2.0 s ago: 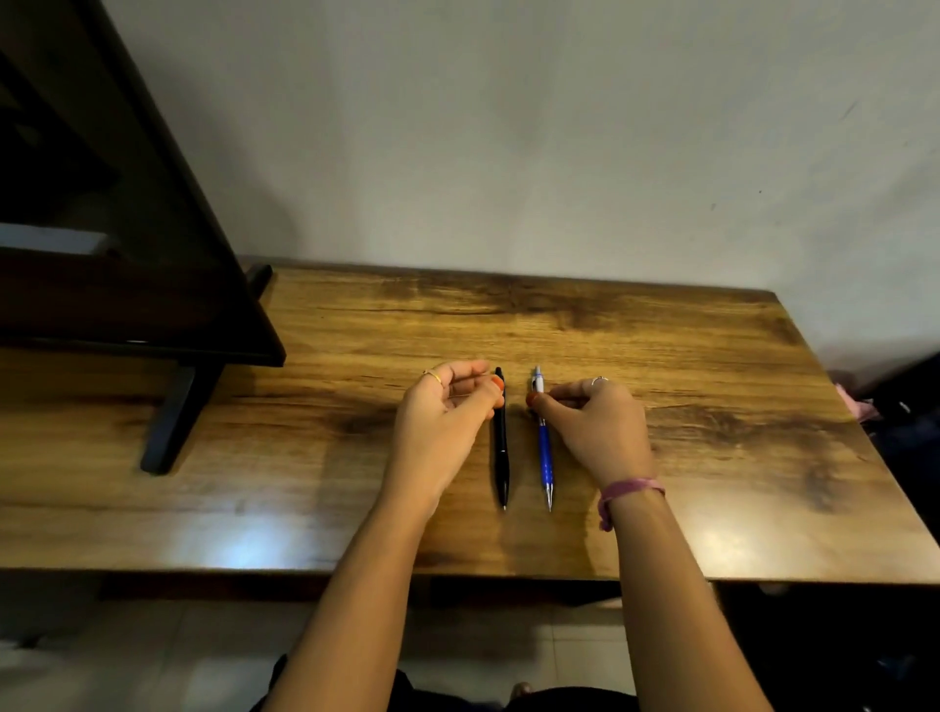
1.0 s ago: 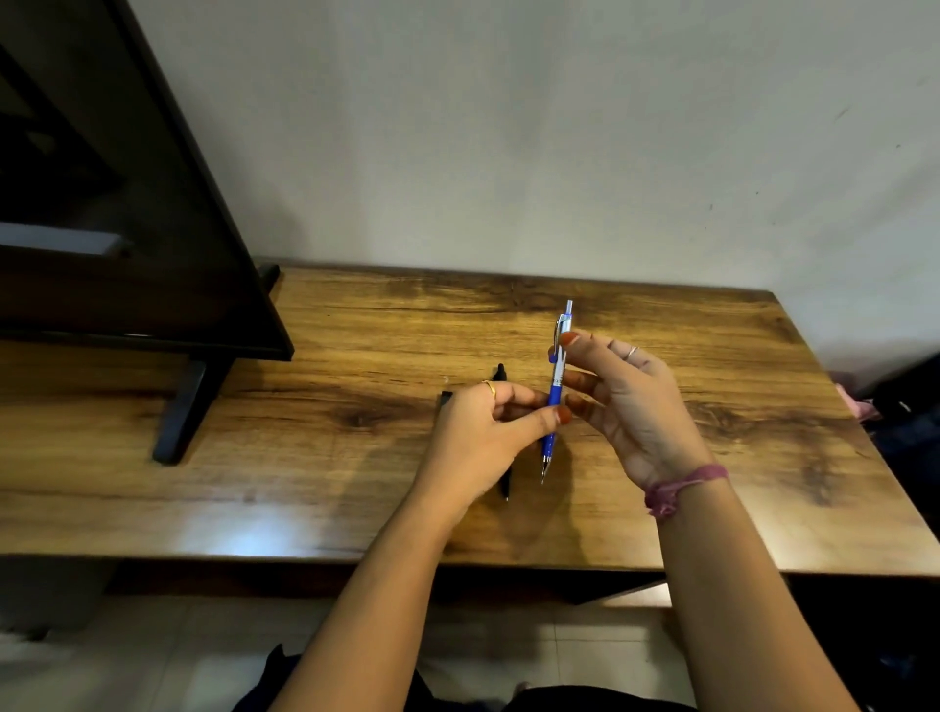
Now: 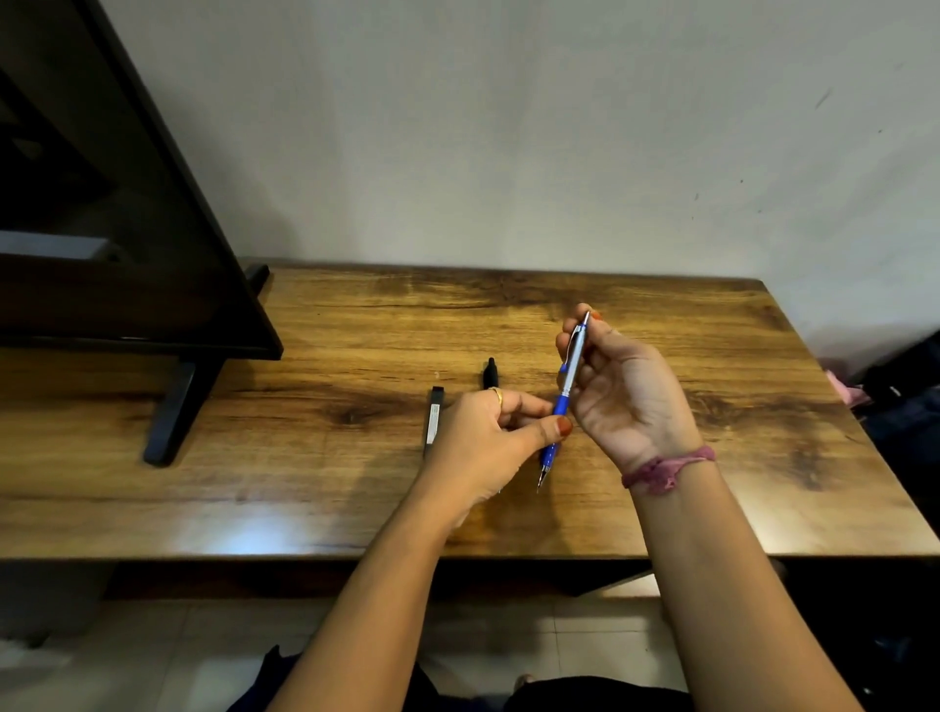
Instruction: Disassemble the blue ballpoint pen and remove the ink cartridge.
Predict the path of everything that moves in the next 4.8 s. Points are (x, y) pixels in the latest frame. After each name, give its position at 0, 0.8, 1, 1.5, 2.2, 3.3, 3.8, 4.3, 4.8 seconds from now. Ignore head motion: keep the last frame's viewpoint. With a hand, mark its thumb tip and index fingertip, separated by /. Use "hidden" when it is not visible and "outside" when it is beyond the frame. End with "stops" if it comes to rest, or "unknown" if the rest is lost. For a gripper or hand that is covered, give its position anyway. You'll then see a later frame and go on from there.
blue and silver mechanical pencil: (562, 401) (560, 406) (563, 407) (572, 419) (550, 404) (552, 415) (558, 410) (546, 406) (538, 404)
silver pencil end cap: (586, 317) (579, 323) (581, 320) (604, 317) hidden hidden hidden (587, 394) (587, 394)
small pencil eraser plug: hidden hidden hidden (599, 340) (564, 323) (570, 337) (584, 327) (599, 368) (611, 401)
left hand: (568, 425)/(568, 408) (566, 424)/(567, 413) (568, 427)/(570, 413) (577, 438)/(567, 426) (561, 420)/(555, 409) (557, 432)/(550, 415) (562, 433)/(559, 415) (556, 426)/(545, 411) (551, 421)/(540, 408)
right hand: (581, 322)/(570, 308) (577, 319)/(559, 312) (579, 316)/(564, 312) (605, 301)/(581, 295) (588, 377)/(585, 372) (576, 337)/(565, 333) (586, 328)/(578, 322) (615, 379)/(618, 384) (624, 391)/(622, 387)

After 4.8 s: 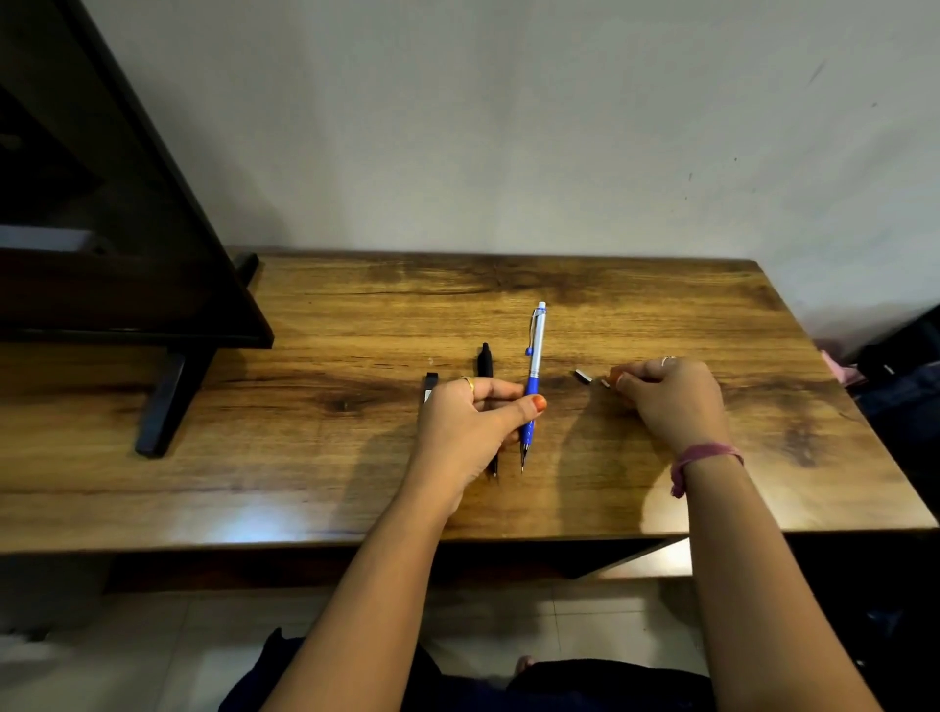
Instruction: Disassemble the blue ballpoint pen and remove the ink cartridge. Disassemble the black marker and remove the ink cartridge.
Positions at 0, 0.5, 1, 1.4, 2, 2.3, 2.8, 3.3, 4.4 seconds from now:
blue and silver mechanical pencil: (532, 386) (521, 368) (542, 389) (538, 401) stops
pencil lead case with white label: (427, 399) (427, 399) (427, 399) (427, 399) (418, 412) (422, 388) (428, 380) (389, 365) (434, 370)
small black lead case lid: (432, 377) (432, 377) (432, 377) (432, 377) (429, 379) (453, 357) (473, 341) hidden (442, 436)
left hand: (544, 403)/(534, 391) (535, 380)/(522, 376) (421, 334)/(419, 320) (391, 334)/(390, 318) (442, 399)/(422, 384) (449, 390)/(440, 377) (466, 380)/(455, 354) (430, 359)/(425, 341) (436, 374)/(456, 338)
right hand: (618, 373)/(616, 370) (521, 411)/(530, 395) (539, 418)/(546, 411) (538, 428)/(543, 423) (531, 355)/(524, 354) (483, 350)/(483, 349) (475, 328)/(470, 334) (465, 368)/(461, 361) (488, 375)/(468, 354)

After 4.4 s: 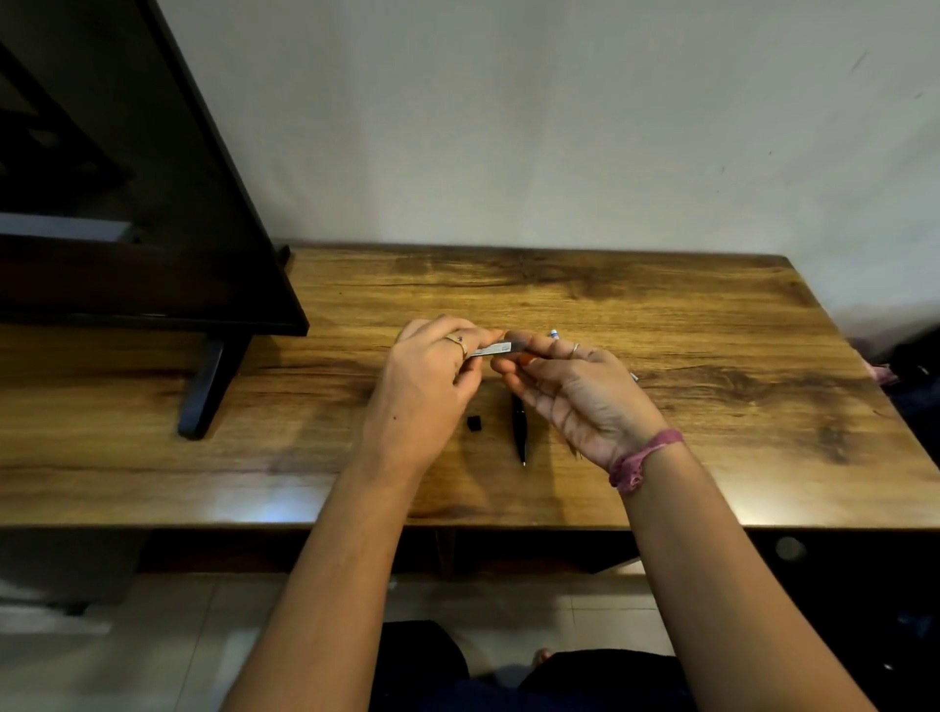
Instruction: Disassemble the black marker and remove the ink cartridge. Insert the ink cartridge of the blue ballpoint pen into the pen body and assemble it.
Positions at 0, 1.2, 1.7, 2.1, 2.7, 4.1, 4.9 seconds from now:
blue and silver mechanical pencil: (568, 394) (568, 394) (568, 394) (568, 394) (568, 394) (568, 394) (632, 355)
pencil lead case with white label: (492, 349) (509, 351) (502, 348) (508, 348) (470, 352) (461, 398) (461, 398)
thin pencil lead: hidden hidden (543, 320) (546, 316) (561, 310) (671, 323) (727, 285)
left hand: (470, 363)/(491, 327) (487, 365)/(508, 325) (496, 357)/(499, 317) (507, 364)/(503, 326) (478, 372)/(467, 338) (591, 374)/(562, 381) (639, 373)/(633, 356)
right hand: (521, 365)/(502, 344) (537, 354)/(526, 341) (556, 306)/(562, 293) (561, 294)/(578, 278) (609, 284)/(627, 272) (715, 296)/(729, 291) (790, 241)/(809, 234)

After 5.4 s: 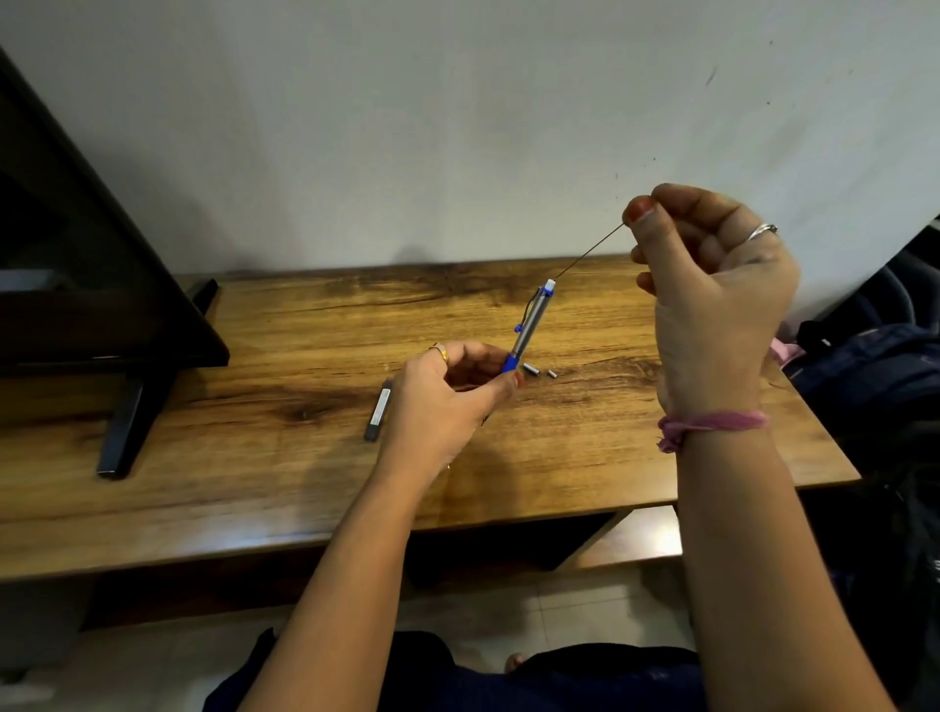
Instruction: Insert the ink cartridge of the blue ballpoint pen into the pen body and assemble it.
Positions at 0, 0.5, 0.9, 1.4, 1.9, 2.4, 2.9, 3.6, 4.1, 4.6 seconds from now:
blue and silver mechanical pencil: (513, 360) (508, 361) (506, 361) (505, 363) (510, 361) (496, 343) (487, 343) (500, 396) stops
left hand: (520, 379)/(516, 358) (518, 377)/(512, 358) (516, 379)/(508, 356) (517, 379)/(510, 357) (520, 378)/(512, 358) (512, 356)/(493, 342) (503, 357)/(487, 343) (348, 314)/(344, 319) (343, 313)/(339, 319) (326, 321)/(324, 330)
right hand: (642, 199)/(661, 191) (636, 203)/(656, 197) (630, 201)/(651, 191) (621, 206)/(639, 197) (574, 250)/(581, 231) (532, 359)/(530, 343) (487, 388)/(492, 370) (490, 421)/(502, 414) (470, 387)/(478, 383) (391, 419)/(398, 405)

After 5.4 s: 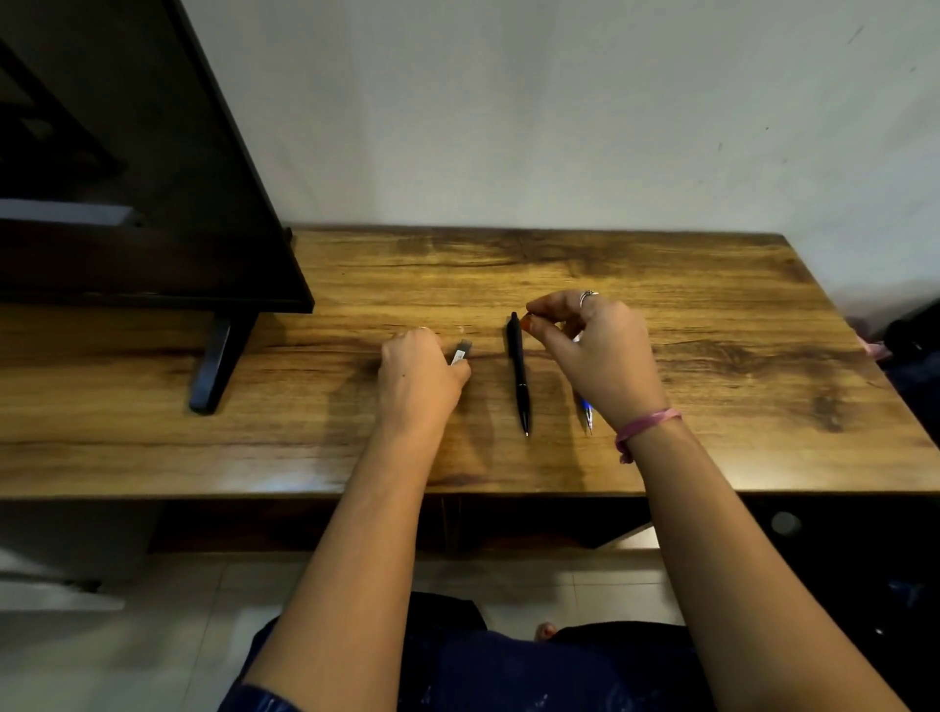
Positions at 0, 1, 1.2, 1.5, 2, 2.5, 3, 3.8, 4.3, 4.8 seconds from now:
blue and silver mechanical pencil: (580, 373) (580, 373) (580, 373) (580, 373) (580, 373) (580, 373) (580, 373) (580, 373) (583, 369) (647, 326)
small pencil eraser plug: (632, 350) (632, 350) (632, 350) (632, 350) (632, 350) (632, 350) (632, 350) hidden hidden (702, 251)
pencil lead case with white label: (454, 363) (500, 319) (500, 321) (498, 324) (497, 321) (474, 360) (476, 375) (500, 369) stops
small black lead case lid: hidden (529, 290) (528, 293) (527, 299) (515, 294) (476, 338) (478, 345) (485, 345) stops
left hand: (462, 354)/(450, 356) (509, 319)/(500, 306) (510, 321)/(501, 308) (507, 324)/(498, 308) (503, 323)/(497, 308) (482, 355)/(476, 361) (486, 343)/(477, 359) (600, 350)/(579, 360) (593, 364)/(575, 369) (639, 340)/(643, 327)
right hand: (526, 315)/(526, 306) (537, 293)/(536, 280) (534, 299)/(537, 284) (534, 307)/(532, 289) (541, 318)/(515, 281) (612, 303)/(603, 278) (650, 320)/(638, 305) (657, 337)/(653, 340) (677, 320)/(667, 311) (710, 256)/(710, 242)

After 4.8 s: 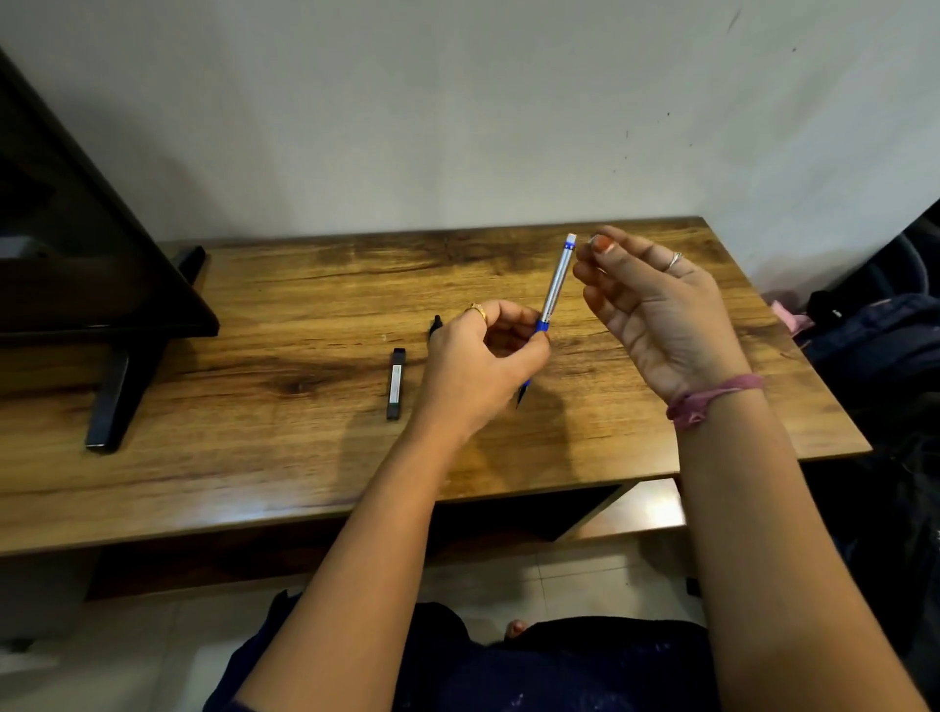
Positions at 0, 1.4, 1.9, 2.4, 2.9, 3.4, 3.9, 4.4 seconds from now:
blue and silver mechanical pencil: (545, 321) (534, 340) (514, 329) (499, 327) (515, 330) (514, 332) (519, 334) (521, 336)
silver pencil end cap: (534, 339) (534, 339) (534, 339) (544, 294) (559, 227) (553, 229) (552, 239) (545, 239)
small pencil eraser plug: (592, 242) (581, 261) (539, 240) (518, 234) hidden hidden hidden hidden
left hand: (543, 336)/(543, 322) (528, 353)/(534, 337) (513, 342)/(518, 329) (497, 339)/(501, 324) (508, 346)/(519, 331) (508, 345)/(518, 330) (513, 347)/(521, 333) (515, 349)/(528, 339)
right hand: (598, 248)/(597, 233) (589, 262)/(578, 252) (573, 295)/(562, 286) (538, 315)/(533, 315) (561, 229)/(549, 220) (553, 231)/(540, 228) (554, 237)/(537, 240) (546, 240)/(530, 239)

